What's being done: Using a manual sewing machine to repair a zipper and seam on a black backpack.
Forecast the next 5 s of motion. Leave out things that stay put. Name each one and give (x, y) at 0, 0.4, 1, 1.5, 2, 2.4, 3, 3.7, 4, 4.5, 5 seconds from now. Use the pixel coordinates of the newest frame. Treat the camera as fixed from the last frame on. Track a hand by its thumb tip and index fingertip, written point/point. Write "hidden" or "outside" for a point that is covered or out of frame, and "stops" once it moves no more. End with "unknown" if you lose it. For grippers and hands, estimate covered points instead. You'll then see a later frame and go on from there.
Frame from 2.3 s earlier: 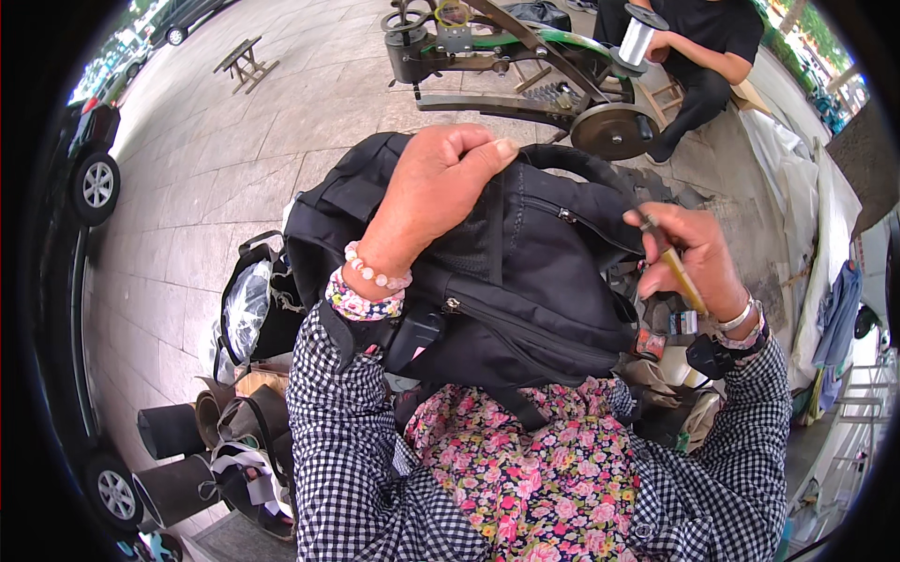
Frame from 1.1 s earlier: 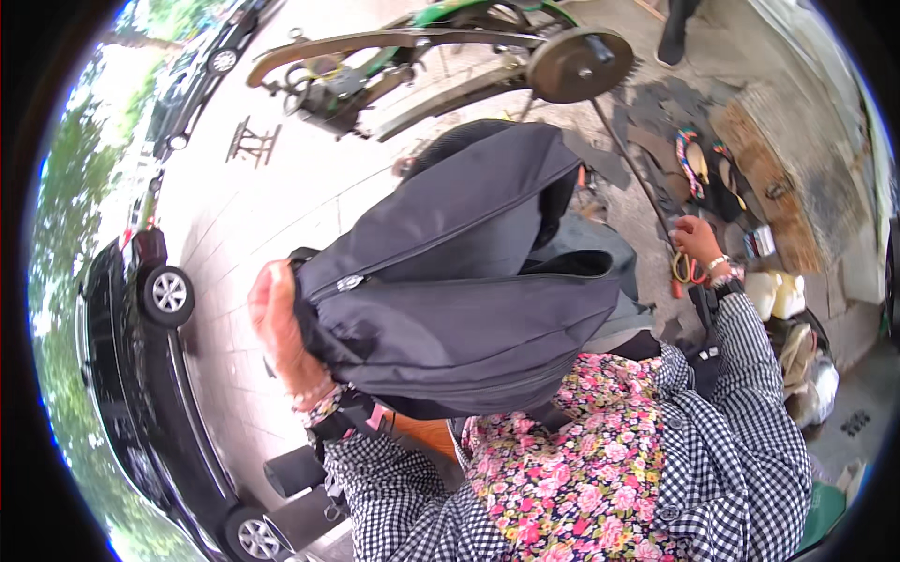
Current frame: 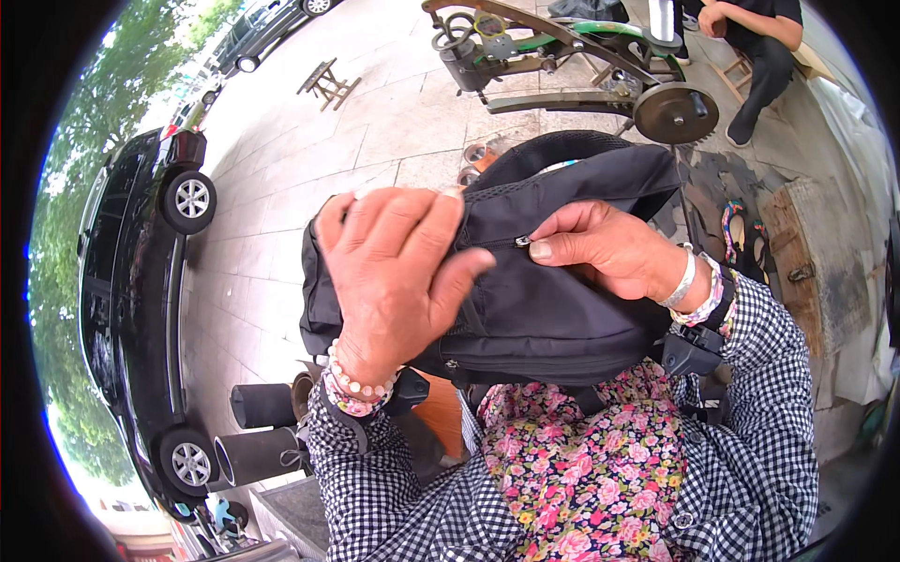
black backpack: (499, 274) (523, 253) (411, 247) (394, 259) (416, 300) (370, 280) (476, 265) (521, 265) stops
left hand: (472, 248)/(449, 197) (452, 232)/(440, 226) (215, 278)/(219, 261) (248, 352)/(266, 287) (280, 292)/(254, 292) (192, 266)/(184, 280) (388, 408)/(383, 406) (557, 382)/(561, 355) (566, 393)/(571, 367) (556, 398)/(569, 377) (510, 410)/(516, 400)
right hand: (540, 246)/(531, 247) (602, 202)/(625, 211) (561, 170)/(563, 183) (419, 143)/(436, 135) (374, 231)/(384, 202) (403, 161)/(426, 164) (550, 327)/(565, 313) (600, 359)/(617, 349) (606, 269)/(606, 253) (588, 230)/(583, 225) (563, 231)/(563, 233)

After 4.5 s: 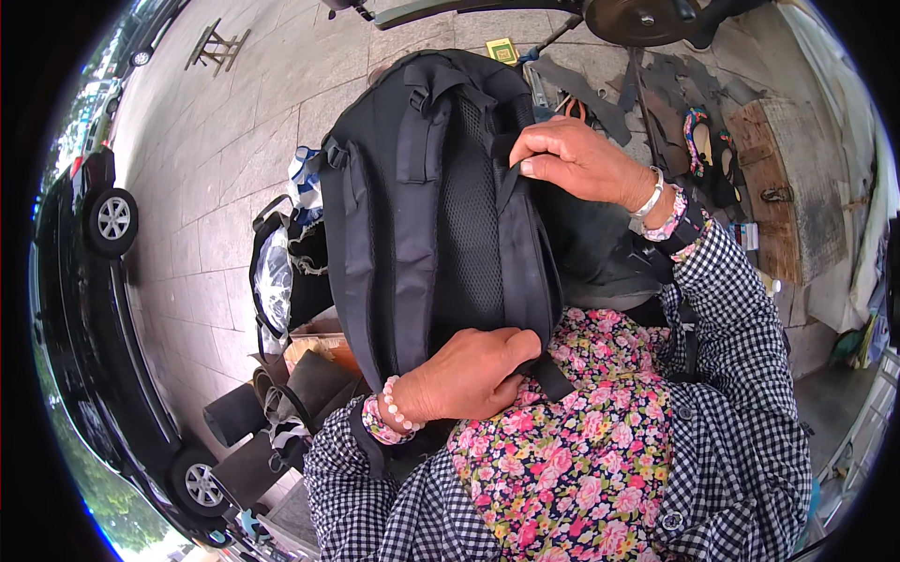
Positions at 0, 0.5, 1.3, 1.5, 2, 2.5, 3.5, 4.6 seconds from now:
black backpack: (439, 218) (445, 225) (429, 240) (434, 234) (438, 230) (434, 231) (438, 231) (283, 165)
left hand: (514, 377)/(526, 354) (465, 398)/(468, 387) (499, 333)/(490, 314) (531, 333)/(507, 304) (527, 322)/(517, 322) (527, 315)/(521, 312) (537, 318)/(532, 315) outside/(479, 512)
right hand: (529, 168)/(522, 161) (496, 178)/(496, 178) (524, 328)/(541, 295) (546, 311)/(561, 295) (567, 251)/(566, 238) (565, 220)/(557, 212) (547, 163)/(555, 162) (584, 289)/(588, 167)

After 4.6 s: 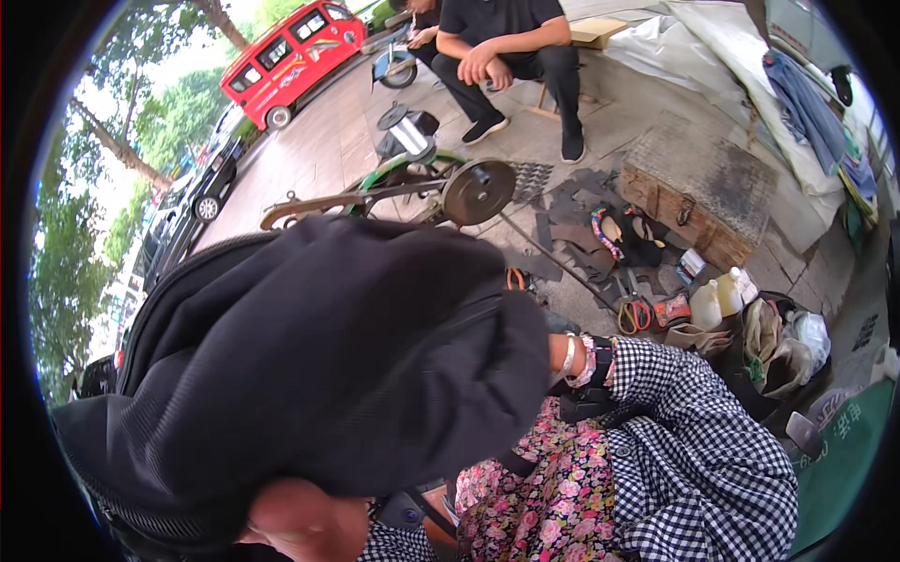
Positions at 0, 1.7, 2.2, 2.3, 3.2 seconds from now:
left hand: (349, 515)/(356, 441) (465, 513)/(472, 510) outside/(531, 559) outside (459, 509)/(476, 505)
right hand: (488, 401)/(456, 335) (564, 115)/(555, 115) (661, 380)/(653, 371) (661, 388)/(652, 378) (681, 556)/(679, 534)

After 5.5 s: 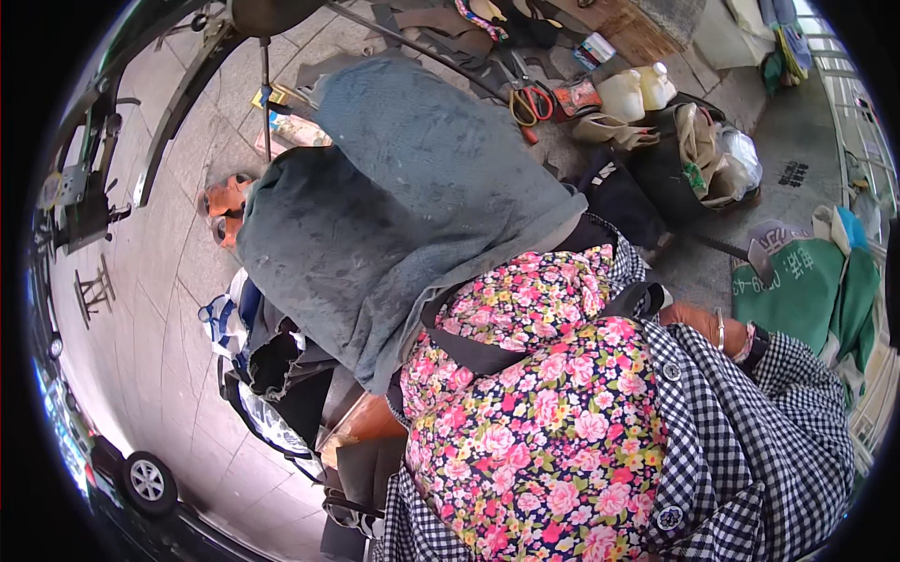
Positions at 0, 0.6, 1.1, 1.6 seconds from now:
left hand: (407, 509)/(406, 487) (386, 485)/(384, 461) (279, 487)/(280, 441) (557, 131)/outside
right hand: (657, 354)/(650, 350) (654, 335)/(655, 329) (716, 79)/(697, 73) unknown

